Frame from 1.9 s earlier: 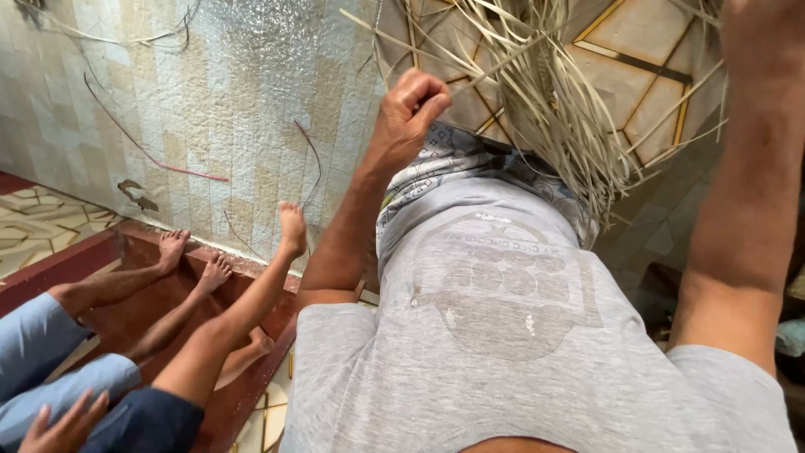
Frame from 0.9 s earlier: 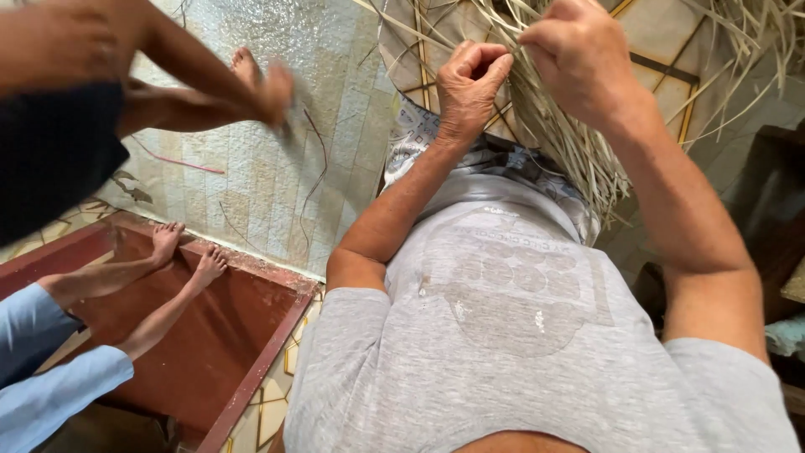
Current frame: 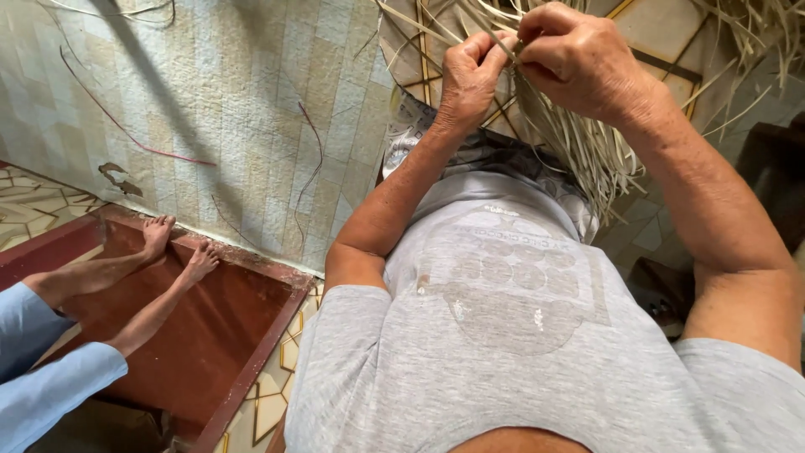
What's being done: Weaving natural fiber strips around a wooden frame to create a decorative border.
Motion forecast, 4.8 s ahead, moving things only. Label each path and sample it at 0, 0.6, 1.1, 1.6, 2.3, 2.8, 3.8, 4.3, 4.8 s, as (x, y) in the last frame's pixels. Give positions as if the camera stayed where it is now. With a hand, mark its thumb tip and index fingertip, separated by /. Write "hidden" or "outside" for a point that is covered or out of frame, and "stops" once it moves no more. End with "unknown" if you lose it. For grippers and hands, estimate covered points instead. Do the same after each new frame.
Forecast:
woven fiber piece with loose strands: (551, 96) (547, 95) (547, 97) (548, 84) (555, 77) (554, 92) (557, 91) (558, 81) (558, 80)
left hand: (516, 43)/(520, 44) (514, 44)/(515, 47) (512, 41)/(515, 44) (516, 40)/(514, 51) (525, 39)/(524, 32) (522, 33)/(523, 33) (527, 30)/(528, 31) (528, 36)/(529, 30) (531, 25)/(523, 34)
right hand: (523, 56)/(529, 63) (541, 52)/(536, 55) (530, 71)/(527, 79) (533, 38)/(506, 36) (523, 25)/(526, 29) (534, 56)/(530, 50) (547, 51)/(549, 59) (547, 23)/(517, 28) (528, 19)/(546, 14)

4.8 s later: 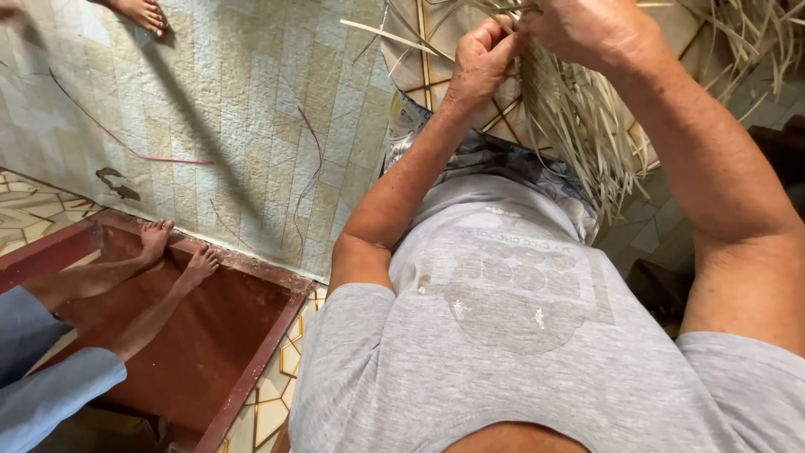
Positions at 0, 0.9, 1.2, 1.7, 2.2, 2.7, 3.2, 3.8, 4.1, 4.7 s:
woven fiber piece with loose strands: (556, 83) (557, 77) (556, 78) (559, 97) (558, 90) (563, 92) (565, 82) (566, 77) (570, 79) (572, 80)
left hand: (528, 30)/(521, 39) (529, 40)/(528, 26) (531, 36)/(516, 33) (514, 37)/(504, 55) (525, 29)/(528, 44) (535, 34)/(529, 51) (534, 32)/(532, 35) (540, 39)/(537, 46) (540, 40)/(541, 31) (542, 29)/(544, 37)
right hand: (526, 24)/(543, 19) (533, 14)/(540, 24) (530, 26)/(520, 19) (544, 54)/(552, 64) (553, 60)/(555, 50) (548, 55)/(549, 67) (525, 31)/(500, 15) (515, 4)/(533, 25) (542, 20)/(551, 27) (567, 24)/(571, 19)

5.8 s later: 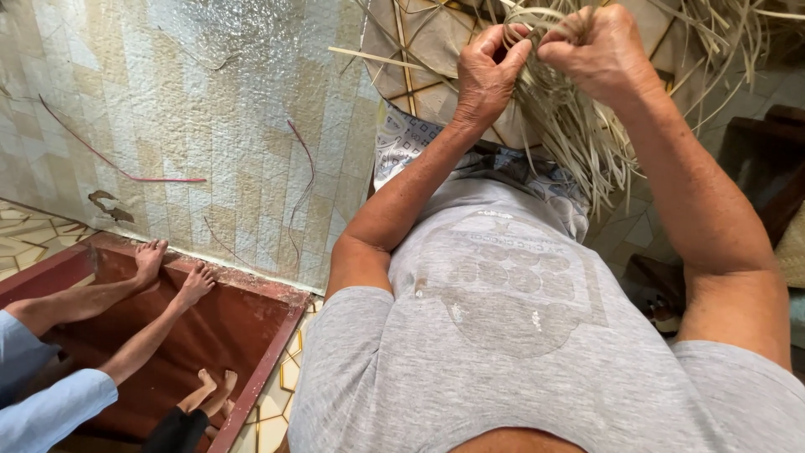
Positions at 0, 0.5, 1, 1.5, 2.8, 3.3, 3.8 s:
left hand: (526, 43)/(528, 35) (528, 38)/(530, 33) (530, 39)/(535, 30) (523, 33)/(525, 33) (518, 46)/(516, 59) (527, 39)/(531, 37) (527, 38)/(530, 34)
right hand: (552, 52)/(545, 60) (545, 49)/(551, 51) (550, 18)/(524, 22) (532, 15)/(533, 22) (542, 65)/(542, 62) unknown

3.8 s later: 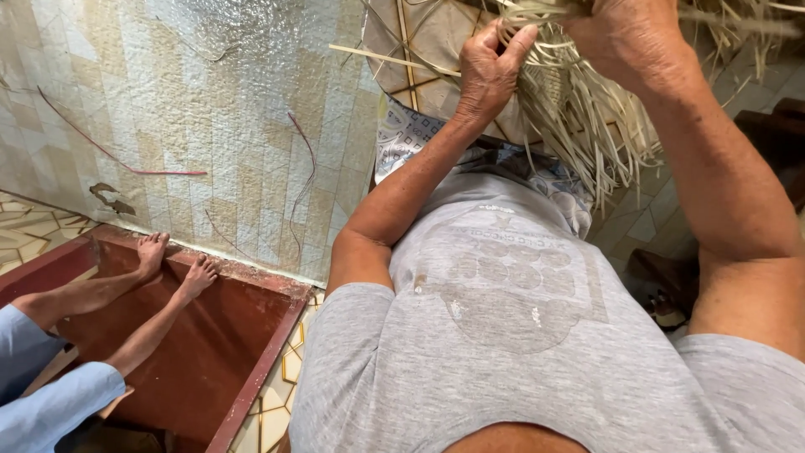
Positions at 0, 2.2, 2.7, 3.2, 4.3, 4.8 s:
woven fiber piece with loose strands: (553, 76) (554, 70) (555, 82) (544, 90) (532, 74) (529, 64)
left hand: (531, 29)/(535, 25) (531, 32)/(518, 40) (529, 20)/(530, 11) (536, 23)/(530, 29) outside (483, 43)/(481, 22)
right hand: (567, 15)/(576, 11) (507, 17)/(517, 28) (549, 54)/(544, 47) (577, 41)/(555, 44) (559, 103)/(576, 52) (551, 103)/(566, 53)

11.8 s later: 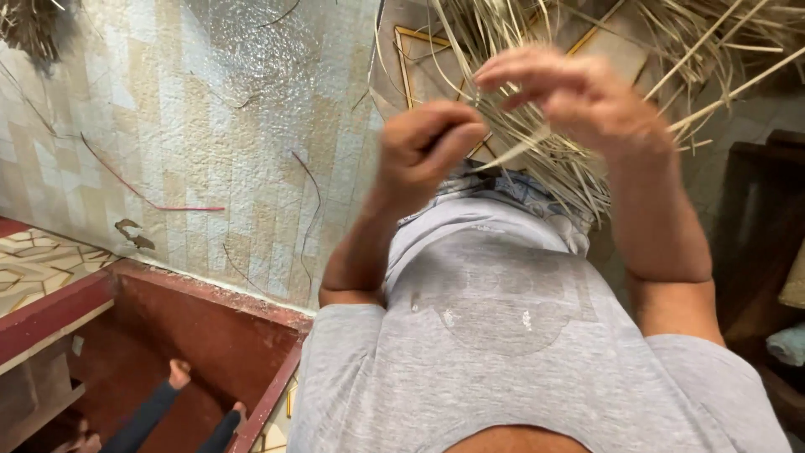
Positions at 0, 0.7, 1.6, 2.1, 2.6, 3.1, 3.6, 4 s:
single long fiber strip: (518, 148) (631, 92) (603, 89) (640, 94) (573, 137) (574, 151) (601, 137) (640, 153)
flat wooden stick: hidden hidden hidden (509, 149) (518, 129) (503, 143) (452, 141) (497, 137)
left hand: (467, 124)/(473, 126) (326, 65)/(303, 41) unknown
right hand: (545, 77)/(505, 66) (762, 51)/(737, 60) (635, 81)/(653, 69) (631, 85)/(657, 93) (549, 131)/(570, 127) (550, 141)/(577, 140) (664, 158)/(692, 155) (735, 143)/(747, 136)

